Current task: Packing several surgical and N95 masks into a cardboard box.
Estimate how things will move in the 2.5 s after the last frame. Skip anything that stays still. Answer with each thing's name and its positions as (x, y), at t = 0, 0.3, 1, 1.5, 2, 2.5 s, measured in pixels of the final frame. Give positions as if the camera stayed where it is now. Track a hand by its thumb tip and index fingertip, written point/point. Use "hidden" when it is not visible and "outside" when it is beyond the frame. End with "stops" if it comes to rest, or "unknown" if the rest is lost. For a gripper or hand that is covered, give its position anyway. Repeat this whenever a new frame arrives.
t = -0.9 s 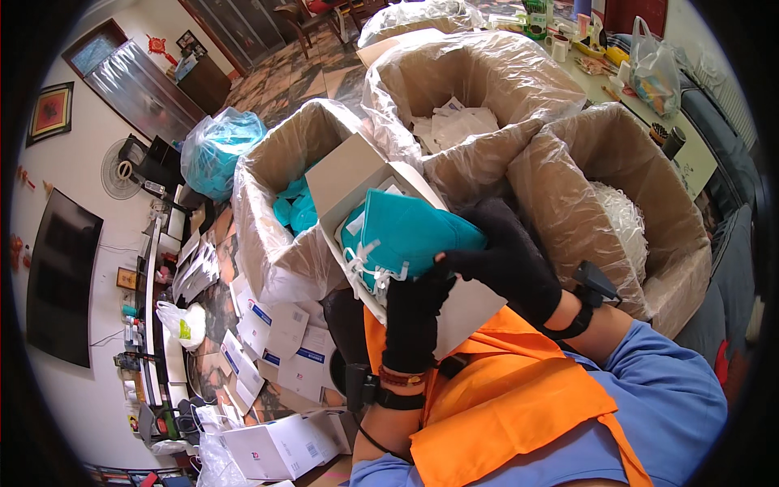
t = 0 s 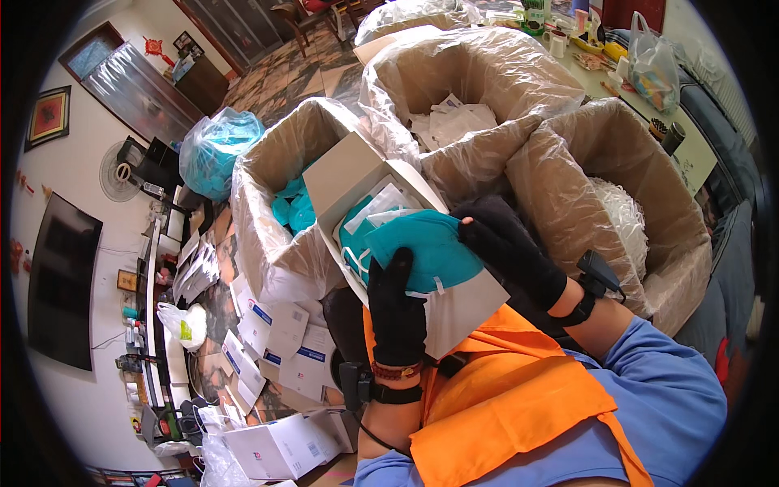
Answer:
teal N95 mask with white straps: (426, 248) (434, 228) (441, 214) (451, 202) (440, 216) (441, 228)
left hand: (415, 281)/(409, 248) (412, 260)/(408, 242) (439, 275)/(433, 255) (444, 265)/(439, 255) (458, 279)/(451, 262) (417, 273)/(428, 280)
right hand: (464, 226)/(456, 217) (449, 247)/(449, 226) (476, 202)/(463, 213) (480, 199)/(462, 211) (447, 245)/(447, 206) (444, 258)/(437, 249)

